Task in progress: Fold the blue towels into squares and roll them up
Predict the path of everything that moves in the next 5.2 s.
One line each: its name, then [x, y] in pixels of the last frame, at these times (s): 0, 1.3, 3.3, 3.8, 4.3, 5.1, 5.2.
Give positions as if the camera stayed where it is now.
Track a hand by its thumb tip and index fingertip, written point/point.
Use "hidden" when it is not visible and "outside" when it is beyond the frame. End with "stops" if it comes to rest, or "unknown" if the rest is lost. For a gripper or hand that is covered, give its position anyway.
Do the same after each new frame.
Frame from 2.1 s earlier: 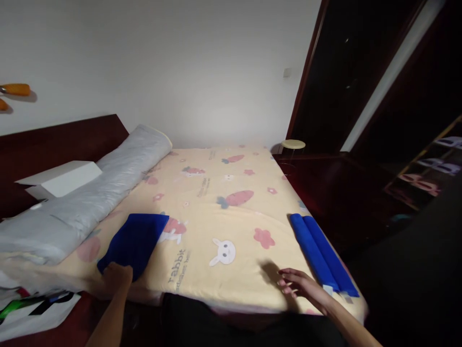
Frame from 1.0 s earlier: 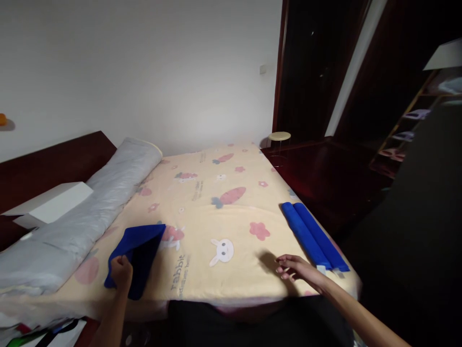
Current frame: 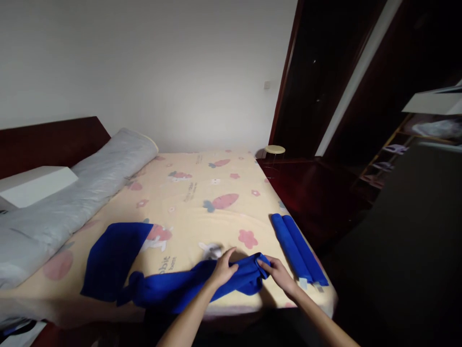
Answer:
blue towel: [193, 284] [215, 278] [216, 252] [217, 256] [216, 263] stops
right hand: [257, 260]/[262, 269] [278, 256]/[275, 249] [292, 264]/[289, 263] [301, 286]/[295, 285] [282, 273]/[280, 273] [263, 272]/[271, 262] [270, 276]/[278, 265]

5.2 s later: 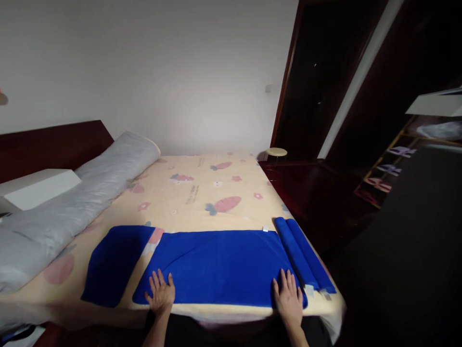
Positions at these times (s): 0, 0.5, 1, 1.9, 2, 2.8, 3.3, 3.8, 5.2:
left hand: [166, 275]/[157, 272] [220, 273]/[222, 259] [170, 272]/[167, 262] [148, 281]/[147, 270] [145, 285]/[146, 272] [203, 271]/[204, 257] [182, 262]/[182, 249] [200, 261]/[198, 250] [175, 244]/[173, 238]
right hand: [275, 282]/[283, 271] [222, 276]/[219, 262] [266, 269]/[269, 258] [270, 274]/[273, 262] [273, 276]/[276, 263] [246, 272]/[246, 259] [246, 267]/[246, 255] [241, 261]/[242, 249] [263, 242]/[269, 235]

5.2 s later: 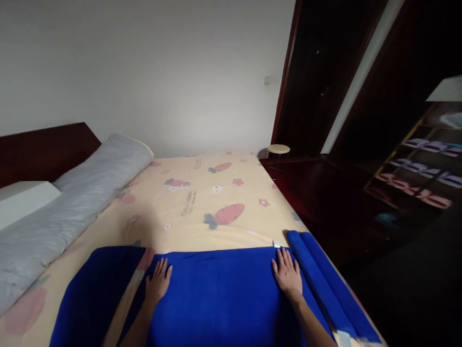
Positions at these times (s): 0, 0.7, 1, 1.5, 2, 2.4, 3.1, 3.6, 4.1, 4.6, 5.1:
left hand: [169, 269]/[166, 260] [167, 265]/[167, 256] [169, 259]/[166, 251] [226, 268]/[227, 253] [172, 266]/[169, 256] [213, 265]/[215, 251] [163, 262]/[155, 256] [163, 259]/[154, 249] [218, 268]/[216, 255] unknown
right hand: [273, 262]/[279, 251] [274, 263]/[279, 251] [273, 263]/[278, 251] [230, 269]/[226, 253] [266, 260]/[267, 247] [229, 268]/[229, 253] [274, 254]/[286, 247] [275, 253]/[287, 246] [243, 270]/[245, 256] [288, 302]/[293, 285] [286, 326]/[286, 302]

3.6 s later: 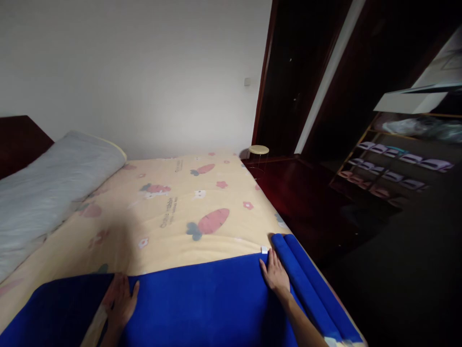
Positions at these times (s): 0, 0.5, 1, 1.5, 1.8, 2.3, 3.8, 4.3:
left hand: [137, 285]/[126, 274] [204, 286]/[201, 269] unknown
right hand: [262, 259]/[272, 250] [231, 285]/[232, 267] [277, 312]/[281, 292] [277, 340]/[275, 311] [213, 345]/[208, 318] [287, 346]/[294, 319] [240, 326]/[239, 299] [263, 267]/[269, 255]

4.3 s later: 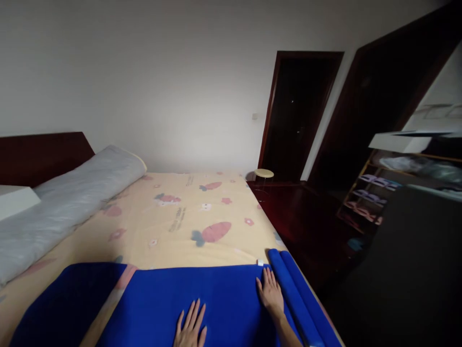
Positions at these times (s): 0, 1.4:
right hand: [259, 278]/[266, 269] [223, 278]/[225, 265]

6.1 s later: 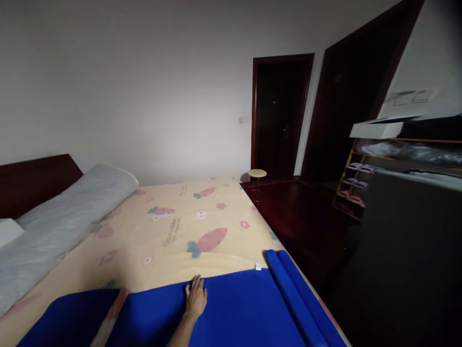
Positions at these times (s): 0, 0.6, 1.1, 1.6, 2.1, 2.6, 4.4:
blue towel: [206, 316] [206, 316] [205, 306] [204, 305] [179, 294] [172, 322] [174, 272]
left hand: [203, 290]/[204, 279] [204, 287]/[206, 282] [200, 279]/[206, 276] [171, 239]/[166, 240] [117, 252]/[117, 246] [110, 267]/[113, 253] [117, 280]/[124, 276]

